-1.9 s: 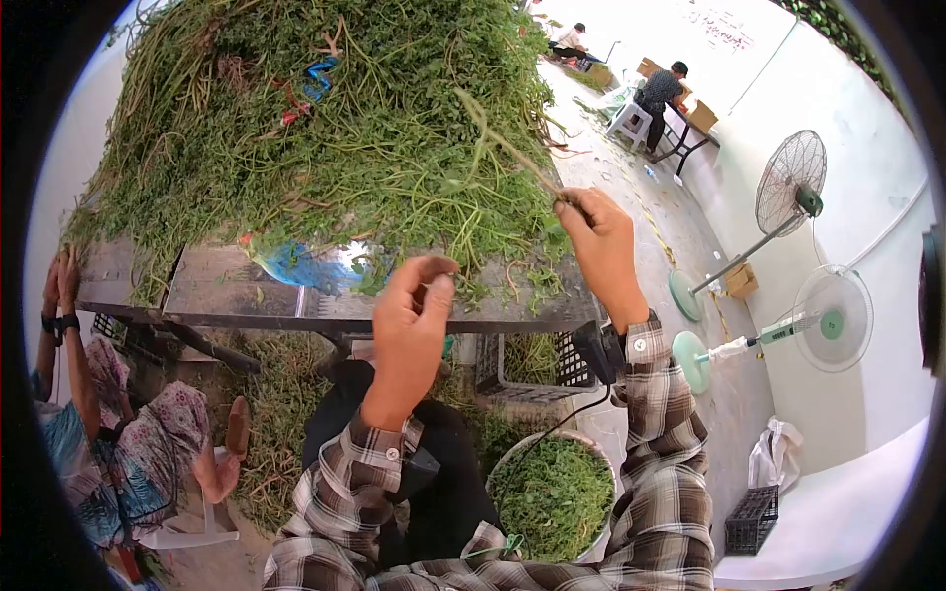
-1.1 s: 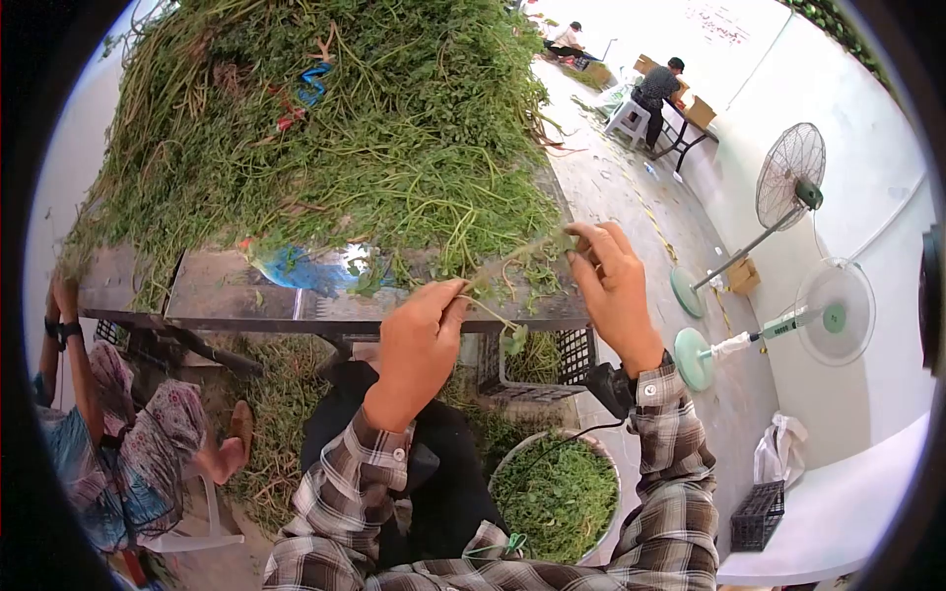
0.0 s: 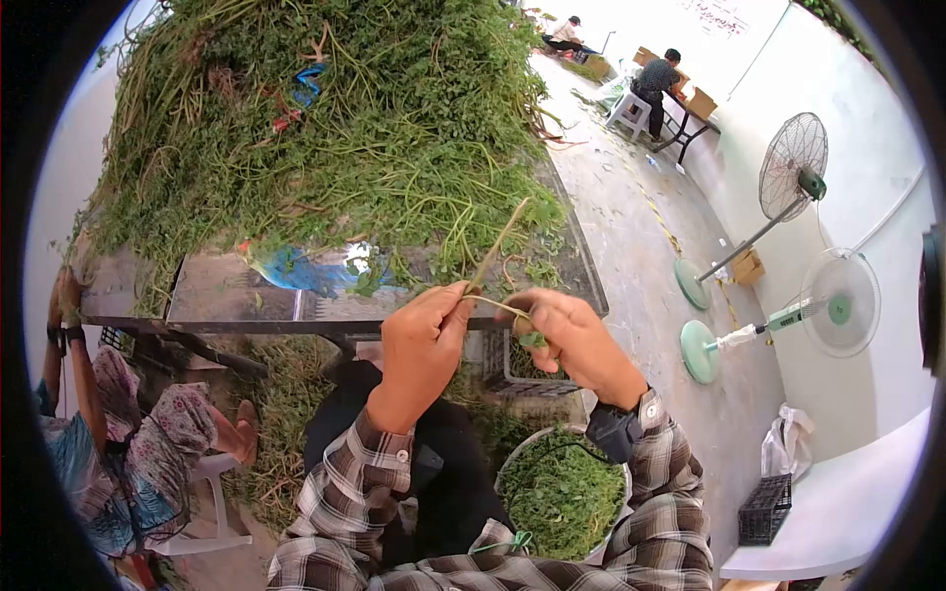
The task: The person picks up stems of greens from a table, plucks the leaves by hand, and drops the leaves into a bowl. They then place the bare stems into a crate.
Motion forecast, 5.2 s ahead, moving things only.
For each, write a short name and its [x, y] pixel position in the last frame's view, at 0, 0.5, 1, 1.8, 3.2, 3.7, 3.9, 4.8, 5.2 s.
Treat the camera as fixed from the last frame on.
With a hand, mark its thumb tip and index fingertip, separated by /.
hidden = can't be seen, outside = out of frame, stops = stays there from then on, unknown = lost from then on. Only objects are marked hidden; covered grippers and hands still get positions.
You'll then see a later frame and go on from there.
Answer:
thin forked green stem: [492, 253] [505, 262] [511, 262] [547, 298] [574, 302] [561, 293] [565, 300] [542, 271] [571, 308]
left hand: [468, 305]/[466, 287] [478, 312]/[477, 296] [484, 316]/[481, 300] [516, 339]/[506, 339] [521, 341]/[508, 357] [505, 337]/[492, 353] [513, 340]/[500, 357] [490, 324]/[478, 345] [521, 345]/[506, 361]
right hand: [535, 304]/[511, 307] [533, 327]/[537, 331] [583, 287]/[567, 284] [558, 279]/[557, 290] [610, 329]/[592, 310] [634, 280]/[619, 288] [614, 283]/[595, 295] [643, 306]/[631, 328] [560, 348]/[547, 323]

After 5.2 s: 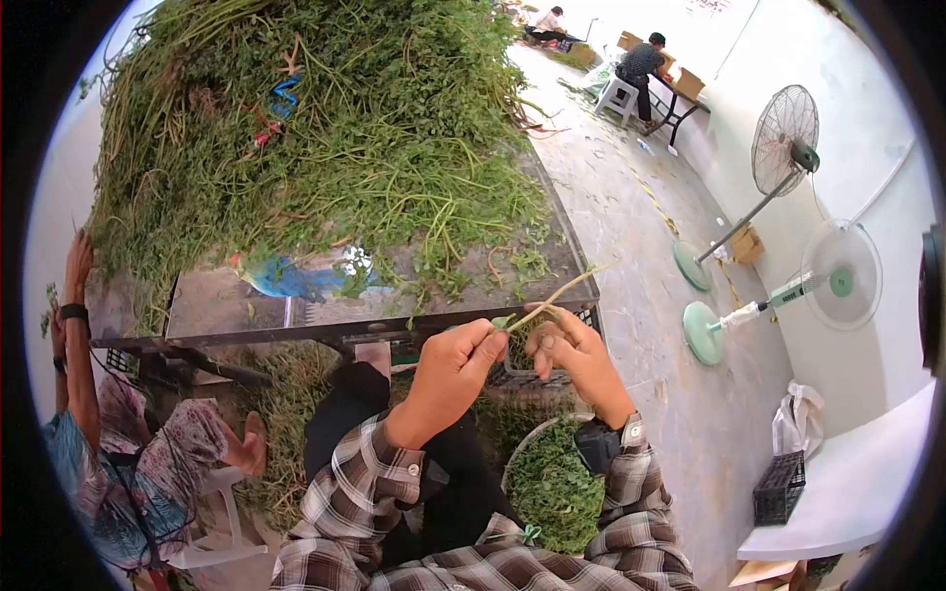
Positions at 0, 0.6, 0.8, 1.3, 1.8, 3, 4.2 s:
thin forked green stem: [554, 295] [575, 337] [582, 344] [617, 348] [615, 353] hidden hidden
left hand: [503, 336]/[490, 353] [518, 352]/[506, 364] [517, 353]/[511, 361] [513, 354]/[513, 353] unknown
right hand: [546, 337]/[532, 313] [573, 336]/[558, 337] [592, 339]/[578, 339] [640, 343]/[630, 342] [641, 347]/[630, 346] [585, 336]/[581, 333] [468, 145]/[460, 135]

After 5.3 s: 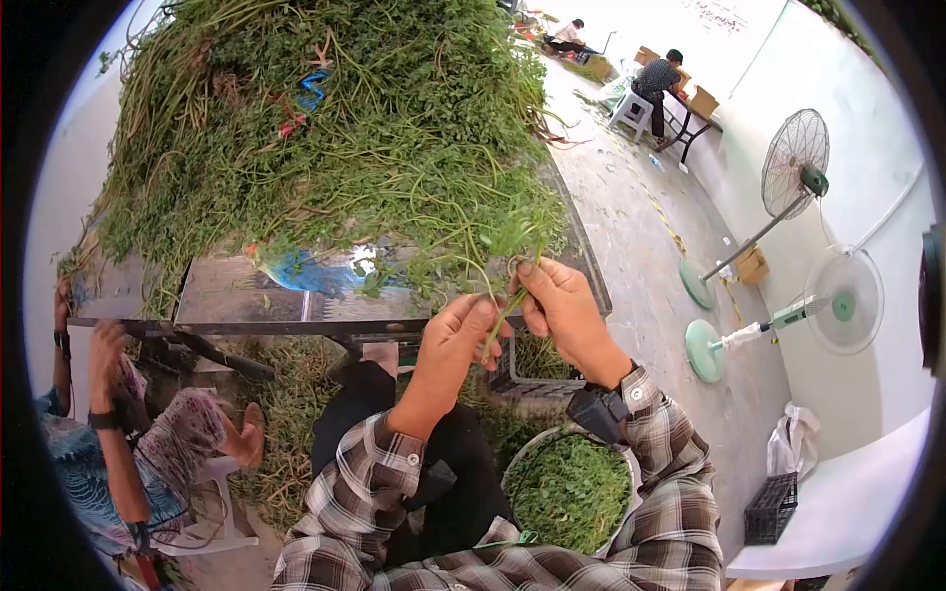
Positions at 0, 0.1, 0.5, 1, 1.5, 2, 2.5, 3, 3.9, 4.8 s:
branched leafy green stem: [503, 298] [501, 301] [488, 301] [494, 305] [518, 341] [513, 329] [517, 330] [515, 331] [529, 374] [563, 400]
small tuft of green leaves: hidden hidden hidden hidden [592, 250] [645, 307] [642, 337] [615, 451] hidden hidden
left hand: [487, 300]/[505, 307] [496, 309]/[505, 319] [495, 314]/[494, 327] [501, 326]/[493, 346] [515, 353]/[509, 366] [510, 334]/[510, 352] [514, 335]/[512, 351] [512, 333]/[513, 351] [534, 372]/[530, 371] [552, 418]/[534, 422]
right hand: [527, 262]/[516, 288] [520, 272]/[510, 295] [502, 305]/[496, 311] [511, 295]/[510, 305] [581, 258]/[577, 268] [633, 306]/[626, 317] [632, 337]/[625, 345] [611, 457]/[612, 458] [547, 375]/[547, 345] [596, 357]/[591, 357]

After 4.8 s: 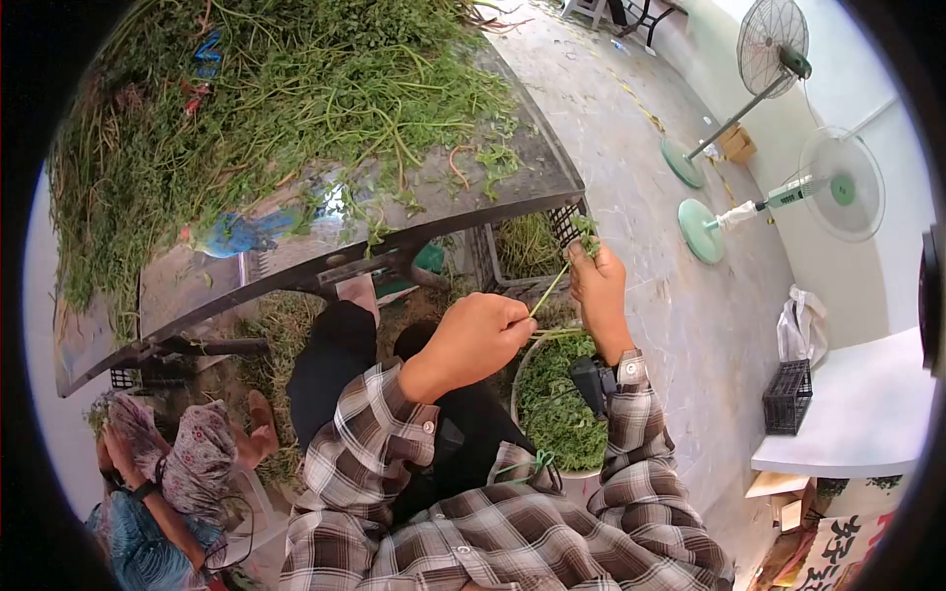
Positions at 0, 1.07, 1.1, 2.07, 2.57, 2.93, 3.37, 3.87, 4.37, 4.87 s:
branched leafy green stem: [544, 303] [543, 318] [541, 318] [526, 319] [521, 323] [533, 345] [543, 351] [546, 356] [547, 334] hidden
left hand: [531, 328]/[512, 336] [531, 322]/[509, 340] [532, 322]/[509, 340] [520, 311]/[504, 320] [516, 303]/[501, 307] [498, 286]/[482, 297] [534, 357]/[515, 356] [530, 377]/[515, 372] [529, 361]/[519, 355] [532, 357]/[522, 351]
right hand: [576, 247]/[570, 247] [590, 328]/[571, 318] [590, 326]/[571, 323] unknown

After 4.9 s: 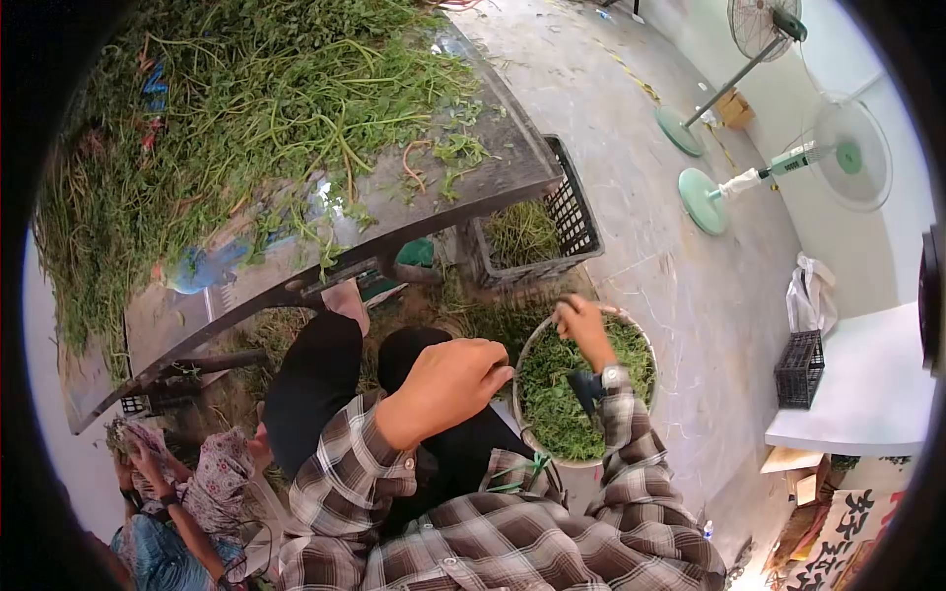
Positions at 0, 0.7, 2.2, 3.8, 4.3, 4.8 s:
left hand: [508, 374]/[499, 366] [495, 342]/[490, 335] [487, 333]/[482, 326] stops
right hand: [562, 302]/[556, 297] [532, 332]/[524, 330] [521, 348]/[515, 345] [507, 357]/[503, 353] stops

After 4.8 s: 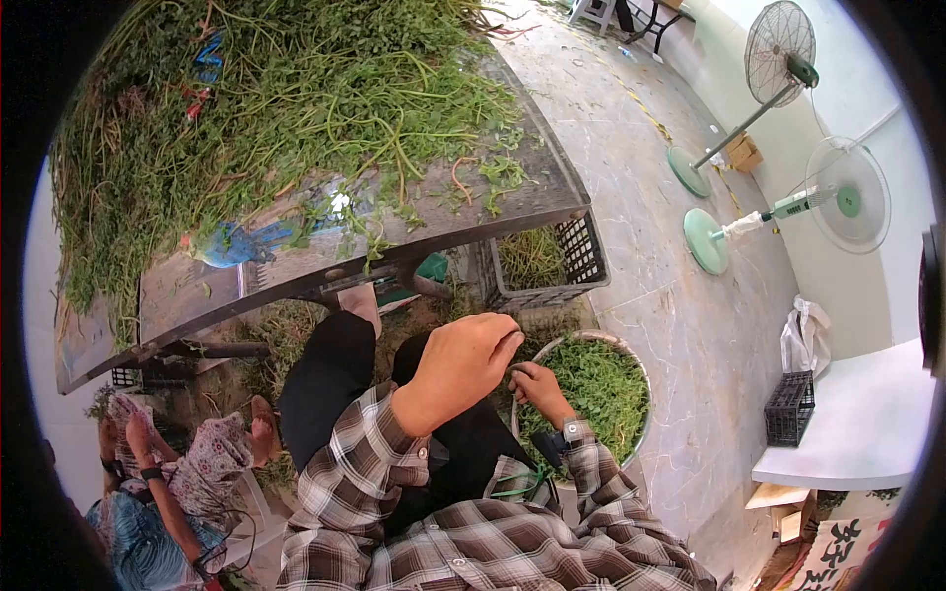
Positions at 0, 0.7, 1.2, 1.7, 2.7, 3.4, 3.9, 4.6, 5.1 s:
left hand: [517, 341]/[511, 333] [518, 343]/[515, 336] [519, 345]/[514, 339] [517, 348]/[513, 342] [515, 352]/[510, 347] stops
right hand: [515, 373]/[509, 370] [507, 377]/[502, 375] [505, 379]/[500, 378] [501, 381]/[496, 381] [494, 389]/[490, 393] [491, 389]/[491, 397] [490, 389]/[491, 398] [488, 390]/[489, 396] [488, 390]/[485, 391]

